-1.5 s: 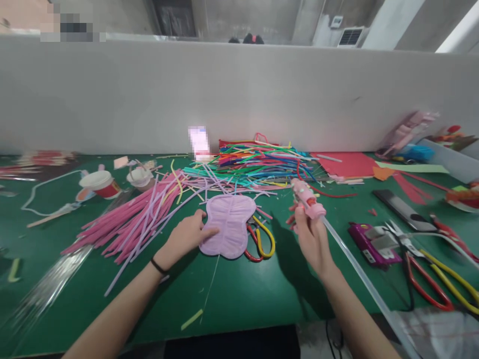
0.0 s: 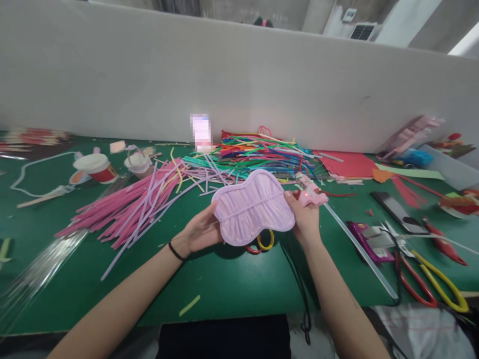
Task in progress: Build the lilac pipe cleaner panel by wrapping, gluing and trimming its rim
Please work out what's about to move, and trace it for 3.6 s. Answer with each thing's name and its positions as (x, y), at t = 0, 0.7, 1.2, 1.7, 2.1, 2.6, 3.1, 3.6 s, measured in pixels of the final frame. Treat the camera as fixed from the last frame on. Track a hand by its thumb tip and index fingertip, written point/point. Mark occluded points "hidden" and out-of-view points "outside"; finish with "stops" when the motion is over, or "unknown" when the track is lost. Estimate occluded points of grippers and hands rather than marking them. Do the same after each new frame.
lilac pipe cleaner panel: (253, 207) (231, 195) stops
pink hot glue gun: (311, 192) (263, 216) (251, 228) (249, 228) (249, 228) (250, 229) stops
left hand: (218, 200)/(240, 202) (211, 187)/(231, 184) (212, 187)/(233, 183) (211, 187)/(235, 186) (211, 187)/(235, 185) (209, 187)/(234, 185) (207, 187)/(231, 183) (205, 186)/(229, 182)
right hand: (286, 191)/(289, 193) (247, 224)/(246, 216) (244, 234)/(251, 233) (243, 233)/(252, 234) (244, 234)/(252, 233) (245, 234)/(253, 234) (245, 235)/(255, 235) (247, 236)/(257, 237)

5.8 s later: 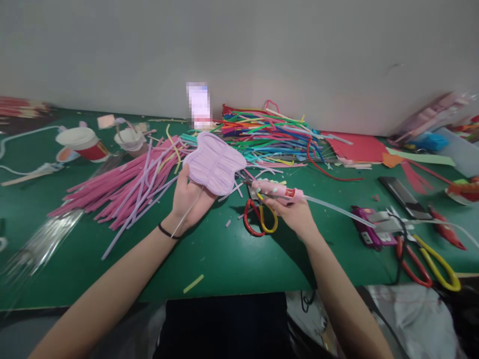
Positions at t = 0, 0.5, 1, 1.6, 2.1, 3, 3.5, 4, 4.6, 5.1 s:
lilac pipe cleaner panel: (214, 163) (211, 162) (215, 163) (222, 165) (222, 165) (225, 165) (227, 166) (228, 167) (228, 169) (192, 150)
pink hot glue gun: (279, 191) (292, 180) (277, 178) (265, 185) (267, 184) (275, 181) (277, 179) (281, 178) (294, 172) (304, 187)
left hand: (190, 160)/(211, 149) (186, 159)/(209, 150) (189, 160)/(212, 152) (193, 162)/(218, 156) (194, 162)/(219, 156) (196, 164)/(219, 157) (196, 164)/(221, 157) (197, 165)/(222, 158) (195, 164)/(221, 160) (144, 150)/(175, 142)
right hand: (265, 200)/(265, 199) (277, 187)/(283, 193) (269, 192)/(282, 185) (265, 197)/(271, 188) (269, 196)/(276, 187) (277, 193)/(283, 185) (280, 193)/(285, 184) (284, 191)/(287, 184) (287, 185)/(299, 181) (300, 192)/(311, 193)

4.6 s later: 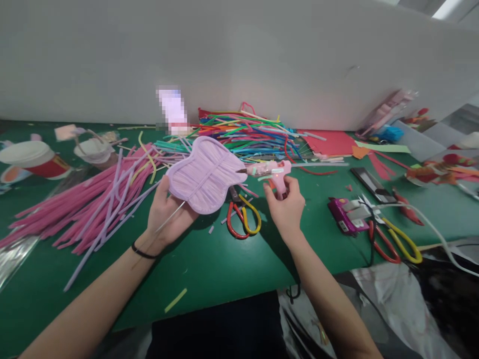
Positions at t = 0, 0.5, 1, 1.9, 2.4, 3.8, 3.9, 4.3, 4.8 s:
lilac pipe cleaner panel: (205, 175) (164, 158) (37, 134) (120, 144) (195, 214) stops
pink hot glue gun: (272, 172) (285, 185) stops
long lilac pipe cleaner: hidden hidden hidden (224, 122) (251, 266) (252, 271) stops
left hand: (168, 172)/(197, 166) (107, 162)/(144, 151) outside/(1, 133) (66, 157)/(104, 145) (172, 229)/(175, 211) (190, 253)/(190, 243) (189, 253)/(189, 241) (191, 270)/(194, 253) (190, 270)/(194, 251)
right hand: (266, 185)/(277, 180) (281, 190)/(292, 190) (208, 199)/(212, 185) (212, 106)/(210, 105) (225, 254)/(220, 254) (222, 260)/(223, 268) (222, 260)/(223, 268) (221, 261)/(222, 268) (220, 266)/(213, 262)

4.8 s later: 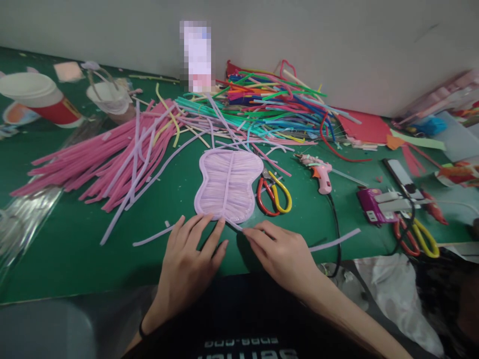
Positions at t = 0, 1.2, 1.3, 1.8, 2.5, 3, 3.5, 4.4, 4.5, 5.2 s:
long lilac pipe cleaner: (290, 245) (299, 210) (299, 208) (294, 199) (269, 177) (265, 173) (281, 182) (286, 222) (286, 222) (277, 213)
right hand: (253, 238)/(244, 233) (270, 222)/(259, 224) (270, 221)/(259, 223) (269, 216)/(262, 222) (255, 202)/(254, 210) (252, 202)/(254, 207) (267, 198)/(265, 198) (335, 192)/(331, 186) (315, 212)/(311, 218) (276, 211)/(270, 216)

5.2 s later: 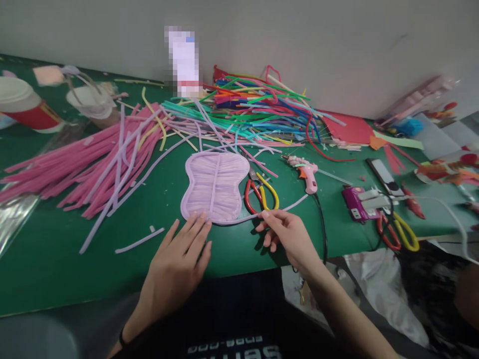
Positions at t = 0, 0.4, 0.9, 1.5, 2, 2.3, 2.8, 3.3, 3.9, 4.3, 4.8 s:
long lilac pipe cleaner: (263, 213) (262, 218) (273, 191) (255, 180) (249, 176) (246, 175) (249, 175) (240, 170) (228, 176) (223, 173) (223, 172)
right hand: (262, 211)/(257, 217) (262, 218)/(254, 225) (252, 200)/(249, 202) (242, 201)/(240, 199) (234, 197)/(240, 197) (236, 199)/(242, 187) (244, 192)/(251, 184) (239, 190)/(245, 185) (233, 191)/(237, 186) (232, 192)/(230, 180) (230, 188)/(232, 182)

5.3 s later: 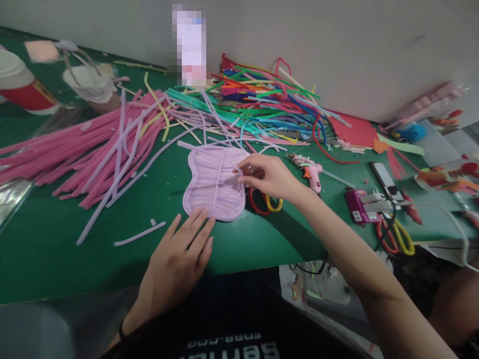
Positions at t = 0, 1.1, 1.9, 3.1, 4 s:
long lilac pipe cleaner: (231, 168) (232, 165) (236, 158) stops
left hand: (209, 241)/(216, 219) (210, 241)/(216, 218) (209, 241)/(217, 219) (212, 215)/(213, 210) (218, 237)/(223, 224)

